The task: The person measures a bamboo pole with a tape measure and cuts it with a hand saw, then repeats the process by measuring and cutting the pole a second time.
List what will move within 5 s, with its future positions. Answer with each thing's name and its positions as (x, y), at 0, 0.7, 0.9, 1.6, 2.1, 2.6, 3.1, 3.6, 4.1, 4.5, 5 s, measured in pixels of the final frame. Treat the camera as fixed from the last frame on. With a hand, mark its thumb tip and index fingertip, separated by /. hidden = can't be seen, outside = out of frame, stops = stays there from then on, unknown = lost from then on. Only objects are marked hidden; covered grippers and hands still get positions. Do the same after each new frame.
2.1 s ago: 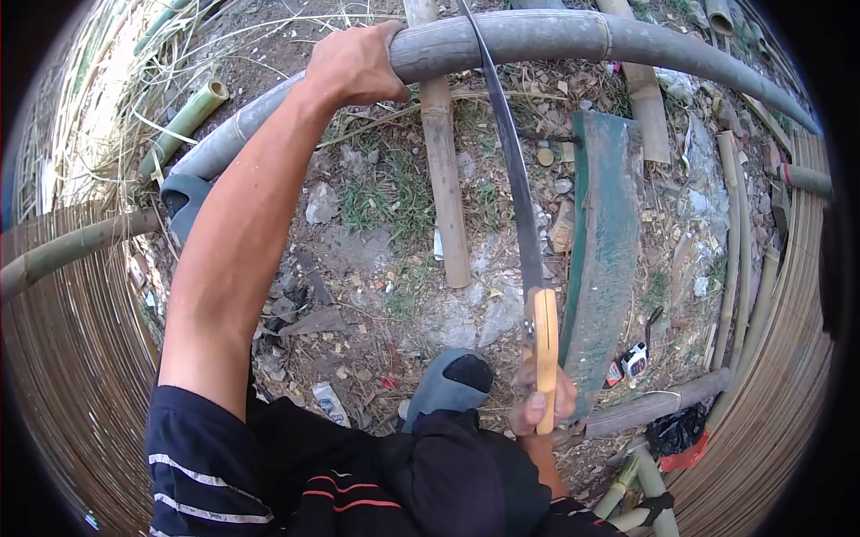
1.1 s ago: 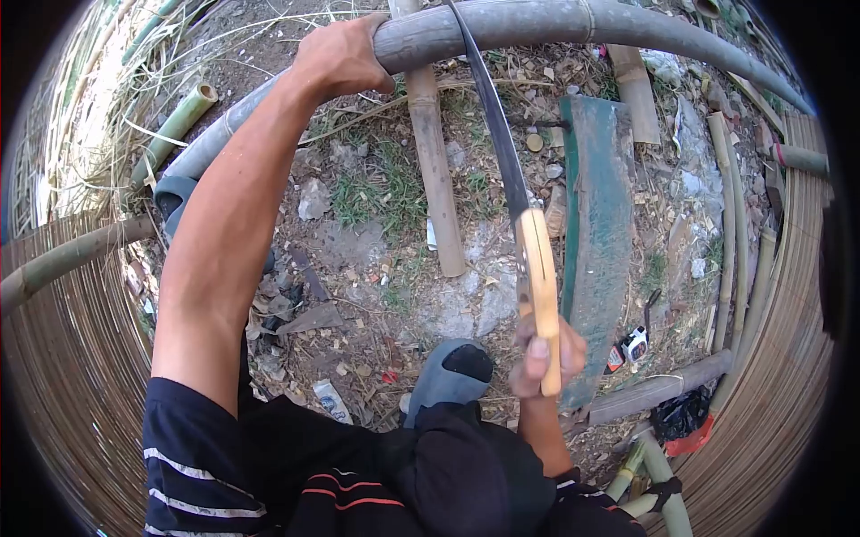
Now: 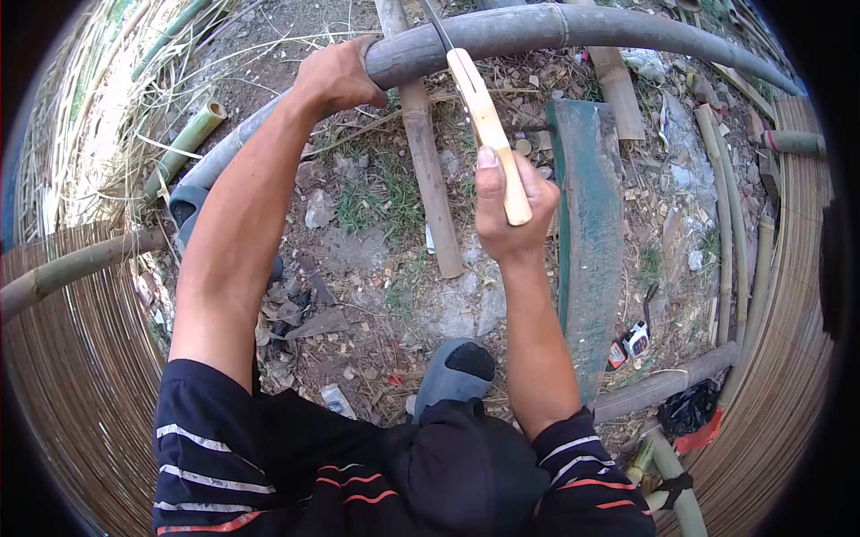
hand saw with blue blade and wooden handle: (460, 67) (508, 219) (458, 65) (510, 221) (507, 213) (512, 215) (502, 179) (491, 159) (484, 209) (479, 195) (479, 195)
long gray bamboo pole: (578, 26) (578, 29) (581, 32) (566, 24) (562, 20) (568, 21) (569, 18) (579, 28) (619, 11) stops
short gray bamboo section: (249, 134) (246, 133) (247, 133) (252, 129) (248, 133) (310, 115) (312, 111) (314, 114) (333, 106) (299, 72) (601, 248)
left hand: (376, 99)/(377, 49) (380, 97)/(379, 46) (378, 97)/(378, 47) (374, 94)/(376, 41) (370, 93)/(379, 44) (369, 92)/(382, 56) (371, 95)/(378, 63) (370, 104)/(381, 76) (383, 104)/(371, 52) unknown
right hand: (484, 165)/(493, 185) (524, 336)/(517, 321) (486, 173)/(493, 191) (533, 339)/(524, 337) (525, 341)/(519, 337) (533, 341)/(527, 326) (528, 317)/(524, 316) (514, 294)/(512, 291) (501, 318)/(518, 309) (502, 359)/(564, 301) (579, 386)/(626, 352)

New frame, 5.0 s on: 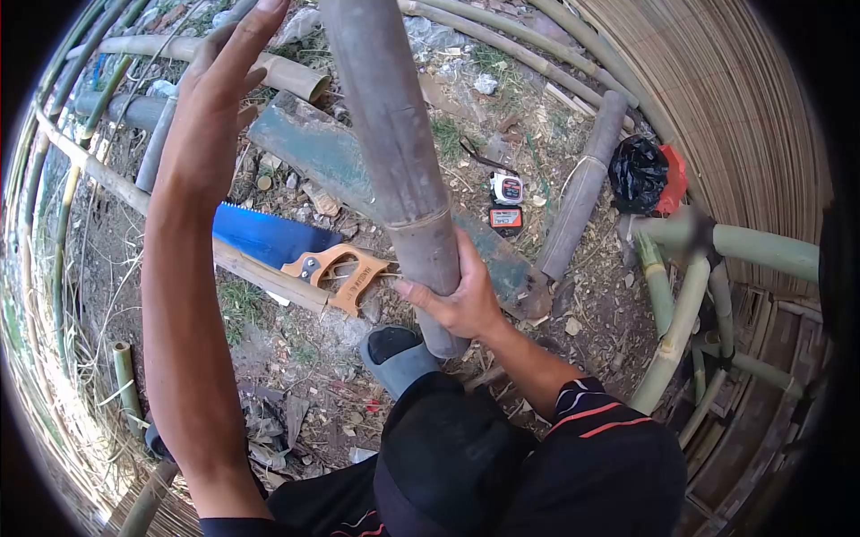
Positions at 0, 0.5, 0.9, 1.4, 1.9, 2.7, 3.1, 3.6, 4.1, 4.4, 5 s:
long gray bamboo pole: (161, 134) (161, 134) (208, 67) (208, 58) (153, 109) (146, 191) (172, 196) (222, 158) stops
short gray bamboo section: (400, 168) (569, 163) (576, 160) (580, 177) stops
silver tape measure with orange tag: (505, 188) (505, 188) (505, 188) (505, 188) (505, 188) (505, 188) (506, 190) (482, 146) (198, 375) (171, 314) (159, 182)
left hand: (259, 13)/(248, 22) (142, 218)/(145, 209) (144, 183)/(135, 183) (181, 156)/(146, 136) (124, 243)/(96, 211) (126, 397)/(121, 406) (165, 387)/(141, 365) (175, 377)/(165, 374) (184, 409)/(174, 391) (152, 434)/(153, 428) (154, 421)/(157, 421)
right hand: (401, 289)/(432, 218) (554, 187)/(591, 185) (515, 207)/(550, 190) (468, 228)/(491, 205) (471, 228)/(493, 205) (518, 190)/(530, 174) (499, 205)/(499, 171) (453, 172)/(464, 135) (186, 424)/(165, 381) (165, 338)/(161, 318) (164, 181)/(174, 160)

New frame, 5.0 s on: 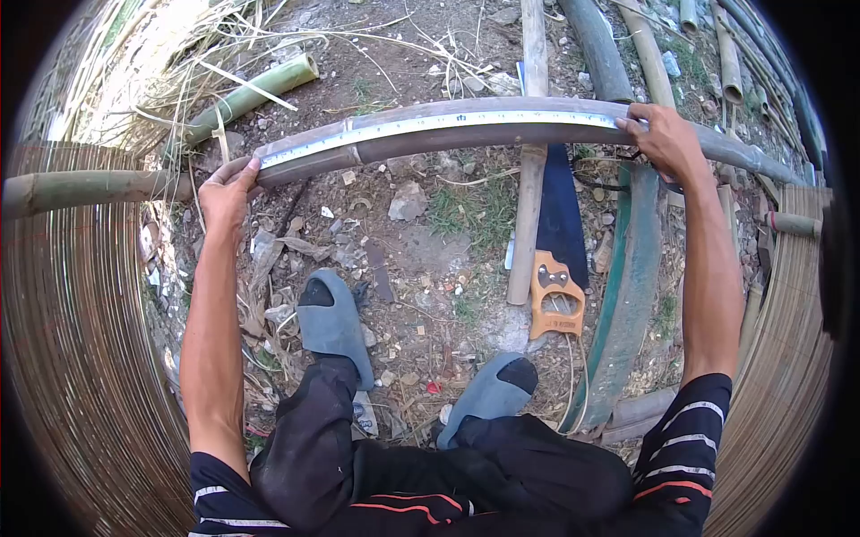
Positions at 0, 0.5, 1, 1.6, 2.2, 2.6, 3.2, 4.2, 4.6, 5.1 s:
hand saw with blue blade and wooden handle: (562, 228) (562, 228) (562, 228) (562, 228) (562, 228) (562, 228) (562, 228) (581, 272) (670, 319) (623, 222)
long gray bamboo pole: (517, 121) (517, 121) (517, 121) (517, 121) (517, 121) (517, 121) (602, 120) (605, 117) (600, 114) (597, 105)
silver tape measure with orange tag: (637, 125) (685, 139) (672, 132) (670, 133) (662, 138) (648, 140) (686, 241) (684, 351) stops
left hand: (256, 159)/(252, 160) (279, 124)/(260, 103) (600, 131)/(568, 93) (604, 133)/(569, 92) (608, 136)/(570, 98) (611, 136)/(572, 101) (608, 132)/(569, 92) (604, 129)/(569, 89) (598, 122)/(565, 86) (591, 106)/(563, 82)
right hand: (624, 119)/(634, 120) (663, 126)/(674, 125) (664, 128)/(673, 131) (664, 128)/(673, 129) (658, 128)/(663, 123) (641, 133)/(650, 134) (678, 229)/(696, 229) (578, 375)/(586, 364) (658, 464)/(640, 448) (642, 344)/(622, 331)

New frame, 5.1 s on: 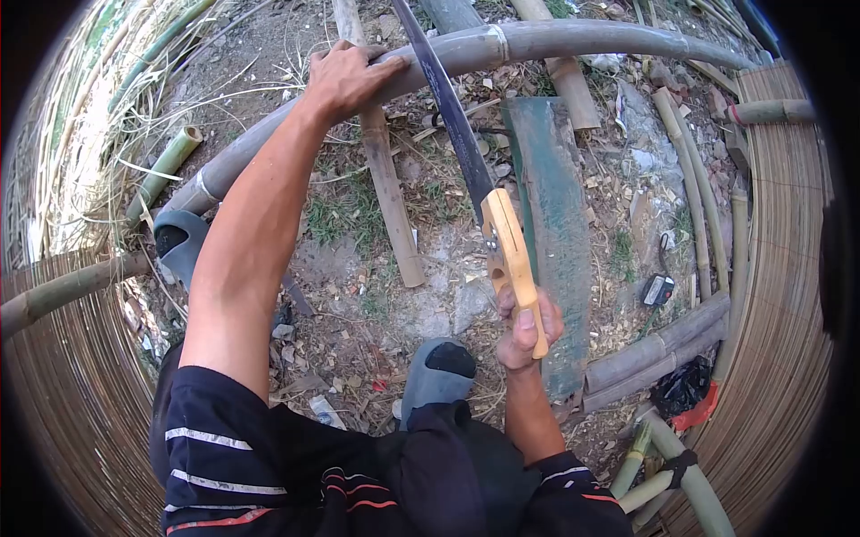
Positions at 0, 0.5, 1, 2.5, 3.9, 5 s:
hand saw with blue blade and wooden handle: (474, 172) (468, 184) (434, 92) (448, 157) (454, 180) (418, 48)
long gray bamboo pole: (437, 56) (436, 59) (413, 68) (395, 66) (398, 61) (395, 58)
left hand: (406, 64)/(385, 53) (401, 61)/(387, 56) (402, 65)/(384, 57) (367, 88)/(364, 63) (366, 88)/(359, 53) (366, 83)/(359, 52)
right hand: (523, 313)/(507, 300) (511, 332)/(504, 312) (485, 236)/(482, 247) (498, 308)/(485, 301) (496, 330)/(486, 311) (429, 99)/(436, 133)

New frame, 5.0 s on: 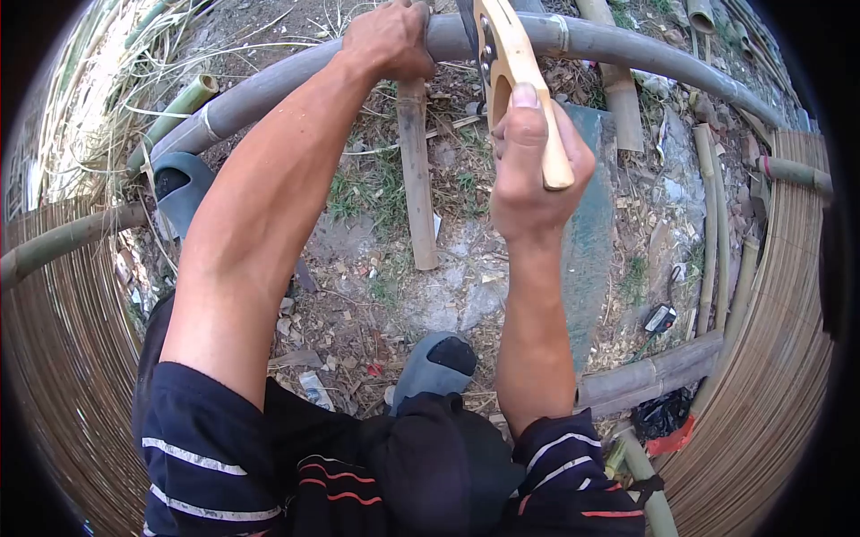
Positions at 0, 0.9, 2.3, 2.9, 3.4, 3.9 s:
hand saw with blue blade and wooden handle: (492, 34) (488, 31) (494, 62) (522, 211) (524, 176) (506, 108)
right hand: (513, 102)/(510, 141) (510, 99)/(507, 137) (528, 189)/(518, 213) (535, 373)/(516, 353) (552, 348)/(525, 344) (545, 253)/(522, 264)

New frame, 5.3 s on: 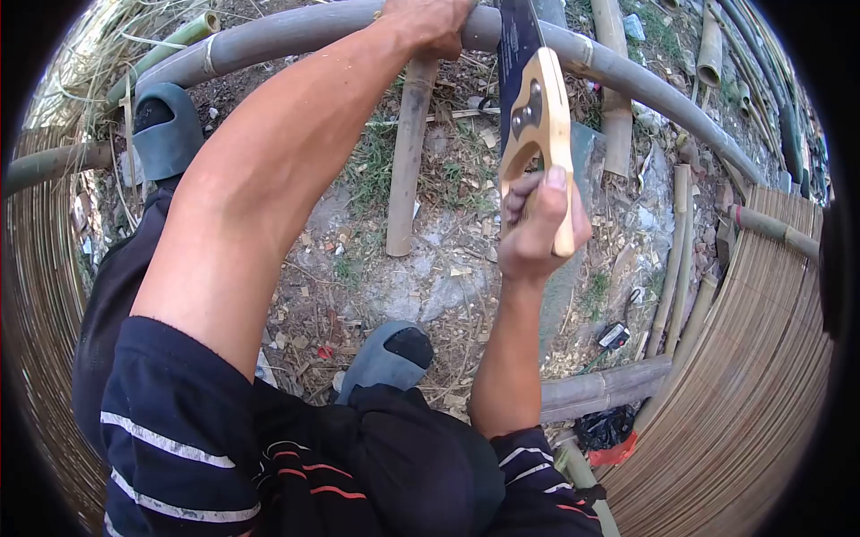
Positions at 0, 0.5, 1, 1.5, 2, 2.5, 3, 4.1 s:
hand saw with blue blade and wooden handle: (524, 67) (523, 44) (518, 58) (518, 92) (514, 146) (505, 194) (509, 201) (523, 167)
long gray bamboo pole: (484, 28) (484, 28) (482, 29) (481, 28) (484, 28) (490, 30) (491, 32) (503, 24)
left hand: (444, 33)/(458, 5) (439, 30)/(452, 0) (439, 32)/(455, 7) (442, 33)/(451, 12) (446, 31)/(459, 7) (445, 41)/(459, 11) (448, 40)/(465, 9) (459, 25)/outside
right hand: (558, 171)/(520, 187) (537, 130)/(515, 155) (523, 172)/(506, 192) (522, 227)/(503, 236) (510, 299)/(494, 288) (496, 348)/(487, 331) (503, 349)/(489, 340) (513, 326)/(500, 323)

